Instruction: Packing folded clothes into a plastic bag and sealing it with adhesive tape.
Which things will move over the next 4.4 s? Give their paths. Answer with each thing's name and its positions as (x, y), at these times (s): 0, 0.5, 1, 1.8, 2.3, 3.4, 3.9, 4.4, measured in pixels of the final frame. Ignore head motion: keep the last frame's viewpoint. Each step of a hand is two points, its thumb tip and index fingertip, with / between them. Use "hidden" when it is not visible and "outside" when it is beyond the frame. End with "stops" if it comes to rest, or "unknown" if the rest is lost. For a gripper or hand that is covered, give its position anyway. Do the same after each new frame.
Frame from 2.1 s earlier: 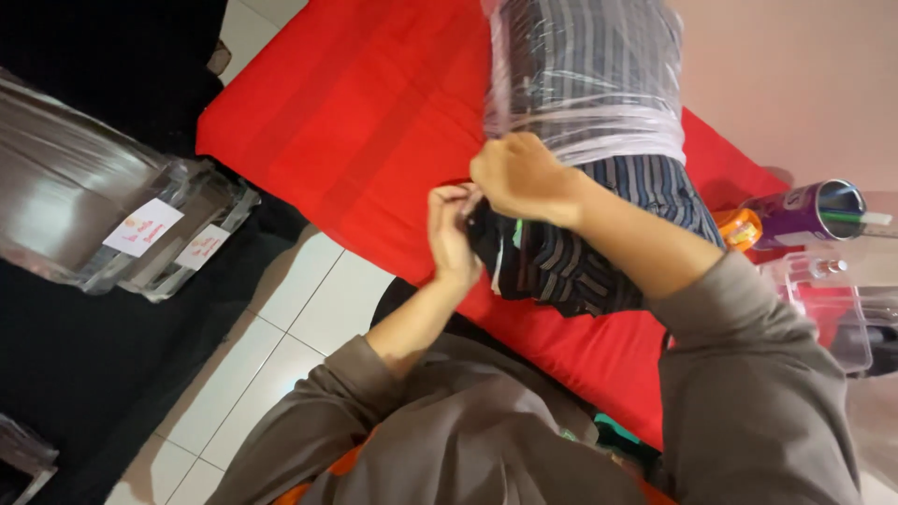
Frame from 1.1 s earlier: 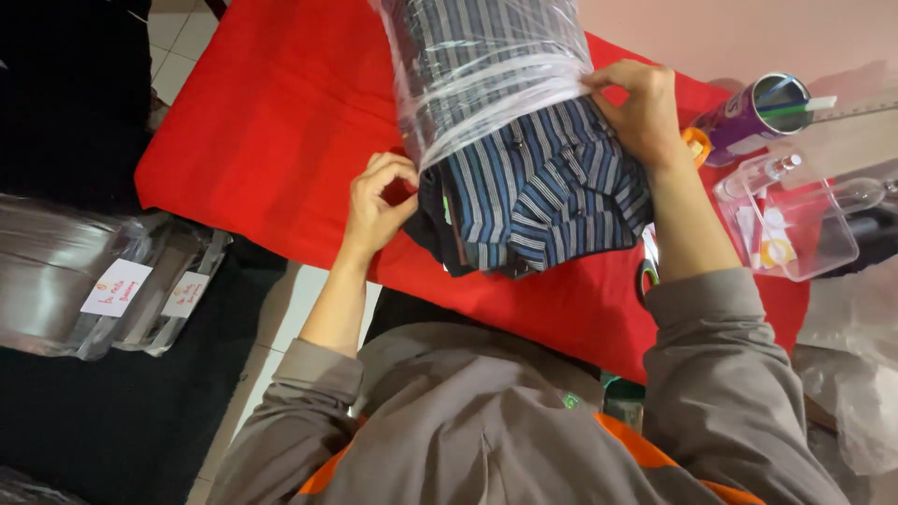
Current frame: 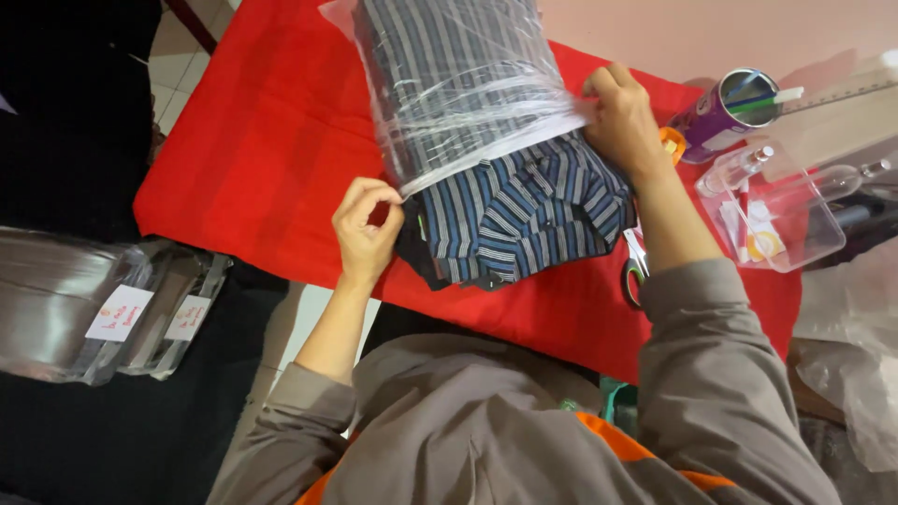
clear plastic bag: (460, 81) (472, 99) (479, 94) (483, 108) (487, 109) (478, 97) (484, 101) (495, 104)
left hand: (395, 204)/(395, 197) (382, 200)/(381, 195) (438, 167)/(435, 160) (455, 188)/(446, 193) (446, 219)/(455, 205) (565, 263)/(593, 241) (554, 248)/(575, 233) (541, 261)/(555, 246)
right hand: (589, 104)/(589, 92) (580, 158)/(591, 156) (586, 161)/(582, 156) (563, 178)/(566, 168) (594, 184)/(605, 182) (575, 164)/(578, 159) (573, 208)/(581, 207) (577, 241)/(582, 234)

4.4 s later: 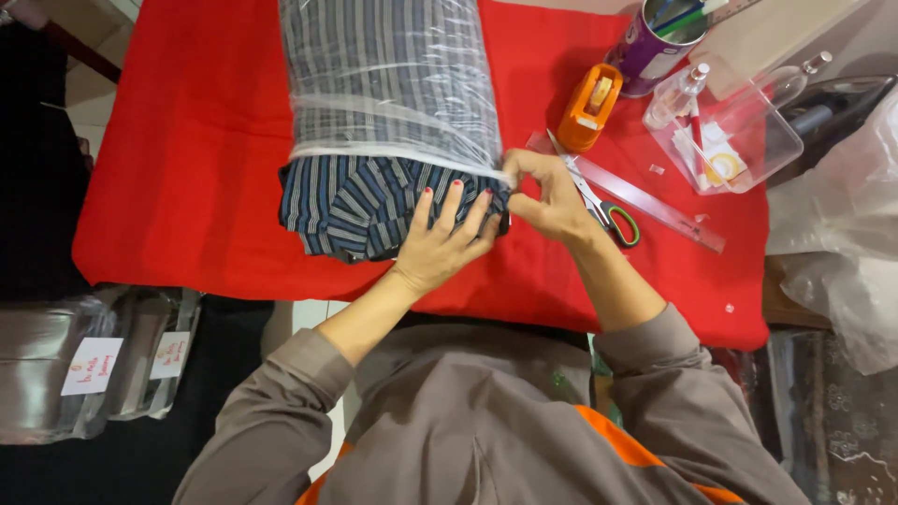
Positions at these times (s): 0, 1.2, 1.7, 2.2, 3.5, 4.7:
clear plastic bag: (390, 79) (397, 95) (401, 98) (384, 107) (373, 120) (377, 118)
stack of folded striped clothes: (390, 126) (397, 131) (398, 134) (373, 138) (360, 142) (361, 131)
left hand: (483, 232)/(493, 214) (497, 229)/(514, 191) (503, 235)/(523, 200) (329, 191)/(274, 145) (315, 210)/(300, 195) (281, 187)/(289, 171)
right hand: (508, 206)/(513, 197) (501, 212)/(504, 208) (506, 206)/(509, 201) (436, 212)/(424, 202) (311, 239)/(298, 224) (480, 210)/(473, 204)

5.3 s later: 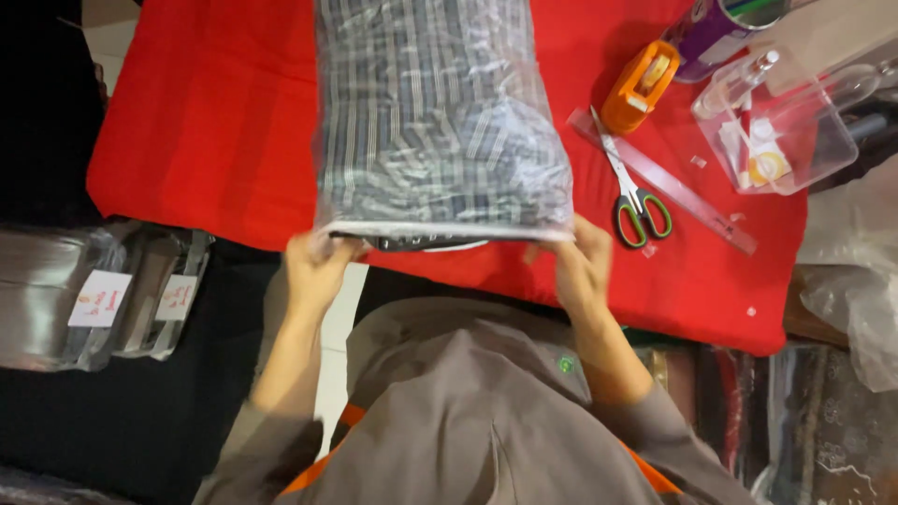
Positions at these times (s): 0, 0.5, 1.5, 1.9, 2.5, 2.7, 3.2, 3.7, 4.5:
clear plastic bag: (435, 119) (450, 133) (442, 126) (447, 129) (438, 118) (449, 130) (450, 141) (428, 128) (421, 128)
stack of folded striped clothes: (435, 119) (435, 119) (442, 115) (449, 115) (434, 100) (445, 111) (438, 119) (419, 106) (415, 110)
left hand: (354, 241)/(360, 240) (386, 280)/(355, 261) (477, 245)/(489, 208) (488, 307)/(518, 268) (474, 283)/(494, 246) (465, 298)/(493, 266) (489, 294)/(513, 266) (484, 231)/(499, 201) (363, 321)/(384, 300)
right hand: (555, 223)/(541, 231) (595, 284)/(590, 310) (437, 245)/(439, 205) (435, 252)/(441, 209) (421, 216)/(417, 156) (458, 232)/(472, 185) (553, 237)/(594, 225) (528, 229)/(539, 240) (417, 330)/(437, 332)

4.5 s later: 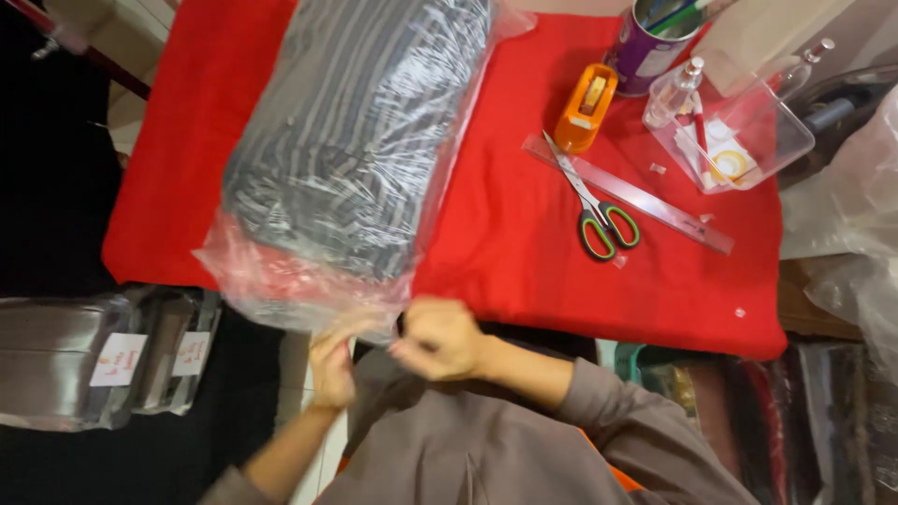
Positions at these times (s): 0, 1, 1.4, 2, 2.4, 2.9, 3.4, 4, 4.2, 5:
clear plastic bag: (358, 154) (334, 173) (302, 162) (309, 149) (283, 162) (303, 165) (314, 178) (306, 183) (310, 162) (327, 156)
stack of folded striped clothes: (358, 137) (349, 144) (324, 145) (327, 139) (300, 161) (319, 165) (312, 178) (304, 182) (312, 164) (328, 155)
left hand: (348, 345)/(368, 322) (299, 363)/(301, 364) (191, 349)/(191, 346) (171, 311)/(169, 308) (43, 230)/(36, 214) (326, 170)/(308, 106) (190, 110)/(190, 110) (220, 88)/(177, 45) (358, 168)/(339, 101) (402, 282)/(423, 197)
right hand: (398, 348)/(418, 347) (529, 51)/outside (553, 113)/(561, 110) (534, 175)/(546, 180) (464, 312)/(474, 305) (455, 193)/(478, 151) (450, 192)/(470, 145) (470, 272)/(484, 232) (495, 182)/(501, 104) (498, 191)/(493, 149)

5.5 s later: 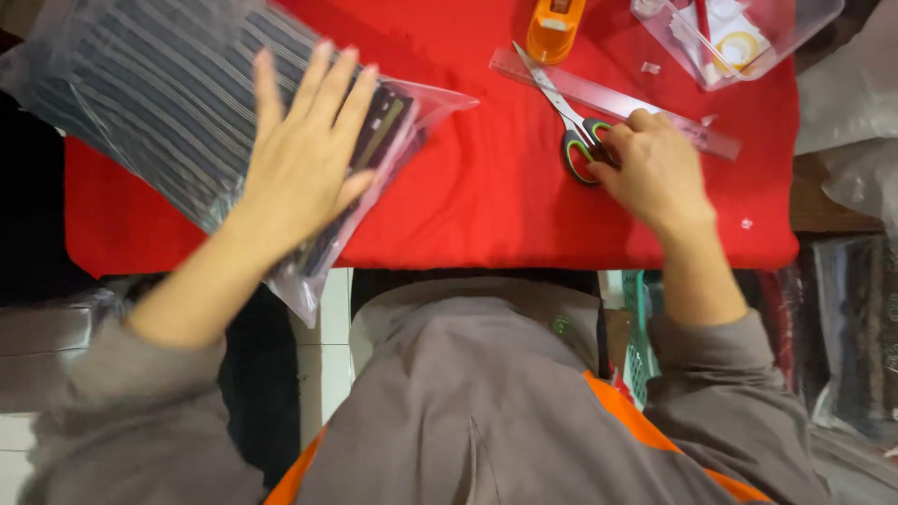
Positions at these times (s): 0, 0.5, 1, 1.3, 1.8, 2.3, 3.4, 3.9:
clear plastic bag: (217, 119) (221, 102) (220, 102) (218, 105) (217, 114) (215, 111) (213, 138) (217, 113)
black and green scissors: (575, 123) (576, 139) (548, 183) (496, 175) (488, 174) (490, 178) (513, 192) (520, 208)
left hand: (375, 183)/(367, 69) (451, 99)/(452, 90) (455, 92)/(458, 92) (455, 94)/(461, 98) (452, 104)/(455, 90) (451, 101)/(460, 96) (260, 251)/(335, 235) (414, 111)/(419, 107)
right hand: (593, 170)/(612, 153) (589, 167)/(607, 150) (546, 207)/(525, 196) (484, 194)/(477, 193) (478, 192)/(474, 193) (477, 189)/(474, 190) (510, 207)/(498, 199) (518, 220)/(502, 206)

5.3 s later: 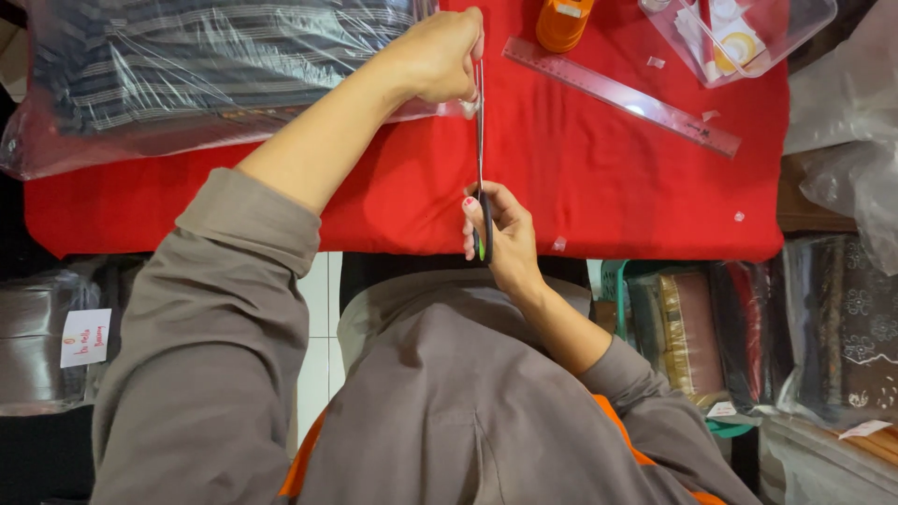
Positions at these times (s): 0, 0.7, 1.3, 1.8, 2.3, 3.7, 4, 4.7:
clear plastic bag: (232, 73) (231, 75) (230, 73) (214, 59) (220, 18) (313, 67) (341, 70) (374, 85)
stack of folded striped clothes: (232, 62) (232, 62) (232, 62) (232, 62) (233, 11) (327, 59) (347, 52) (378, 67)
black and green scissors: (481, 182) (478, 178) (480, 166) (557, 142) (537, 159) stops
left hand: (469, 93)/(467, 54) (464, 85)/(467, 54) (468, 87)/(466, 33) (514, 148)/(543, 102) outside (307, 155)/(267, 166) (427, 189)/(350, 171) (292, 196)/(254, 185)
right hand: (470, 200)/(465, 193) (465, 196)/(463, 192) (466, 186)/(465, 183) (556, 167)/(572, 149) (568, 105)/(592, 68) unknown

